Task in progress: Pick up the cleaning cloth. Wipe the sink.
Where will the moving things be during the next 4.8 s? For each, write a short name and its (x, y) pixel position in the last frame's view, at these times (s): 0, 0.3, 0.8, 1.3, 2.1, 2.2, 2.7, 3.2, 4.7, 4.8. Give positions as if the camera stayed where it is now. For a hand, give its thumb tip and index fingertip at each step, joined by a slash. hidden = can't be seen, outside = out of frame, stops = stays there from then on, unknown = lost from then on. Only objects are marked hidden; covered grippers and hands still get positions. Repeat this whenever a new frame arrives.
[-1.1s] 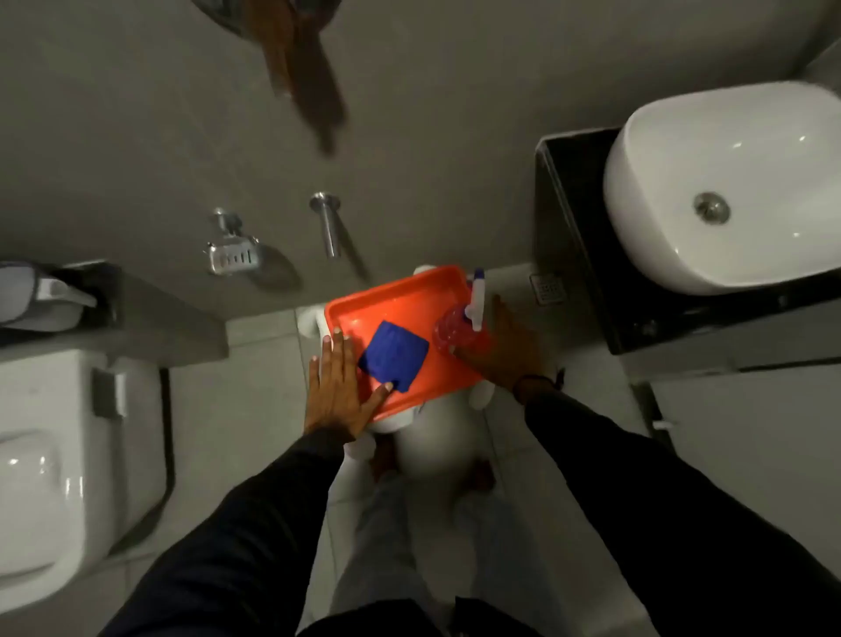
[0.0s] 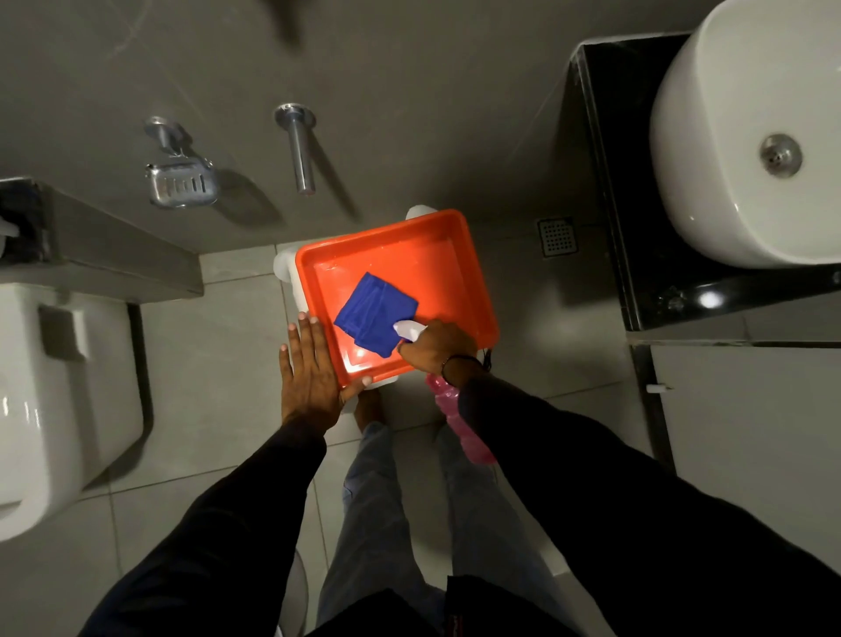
blue folded cleaning cloth: (374, 313) (374, 313) (374, 313) (374, 313) (389, 326) (403, 332) (653, 388) (697, 324) (777, 302) (803, 298)
pink spray bottle: (451, 398) (456, 387) (449, 269) (470, 271) stops
left hand: (372, 373)/(318, 333) (372, 373)/(318, 333) (372, 372)/(317, 332) (365, 349)/(334, 309) (365, 324)/(368, 321) (384, 331)/(385, 330) (619, 382)/(624, 391) (670, 306)/(658, 306) (783, 184)/(768, 128) (787, 184)/(770, 127)
right hand: (397, 343)/(409, 340) (404, 322)/(412, 309) (447, 246)/(460, 247) (438, 344)/(448, 344) (402, 327)/(409, 327) (424, 334)/(431, 334) (676, 388)/(676, 394) (716, 328)/(717, 335) (760, 320)/(770, 278) (791, 313)/(804, 273)

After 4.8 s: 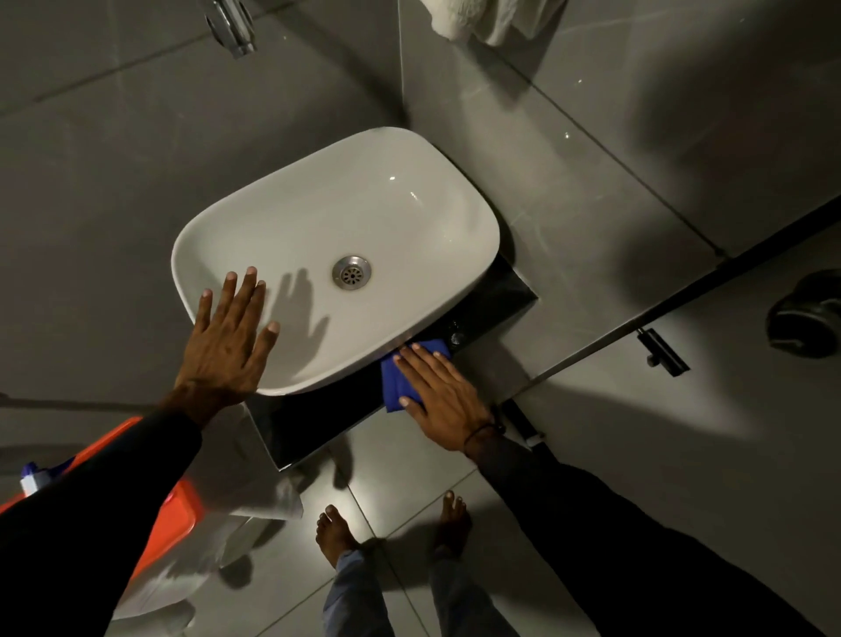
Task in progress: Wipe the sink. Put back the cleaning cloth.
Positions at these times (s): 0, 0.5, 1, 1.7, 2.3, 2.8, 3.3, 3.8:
blue folded cleaning cloth: (414, 374) (507, 308) (454, 353) (393, 391) (294, 445) (298, 448) (228, 515) (63, 585)
left hand: (269, 326)/(254, 285) (270, 325)/(252, 283) (273, 325)/(255, 283) (270, 323)/(257, 282) (226, 462)/(250, 475) (277, 461)/(267, 468) (211, 543)/(206, 533) (26, 591)/(36, 597)
right hand: (410, 392)/(410, 351) (498, 320)/(506, 284) (455, 366)/(454, 327) (386, 413)/(384, 372) (290, 467)/(274, 423) (310, 436)/(333, 426) (234, 500)/(249, 490) (74, 575)/(81, 580)

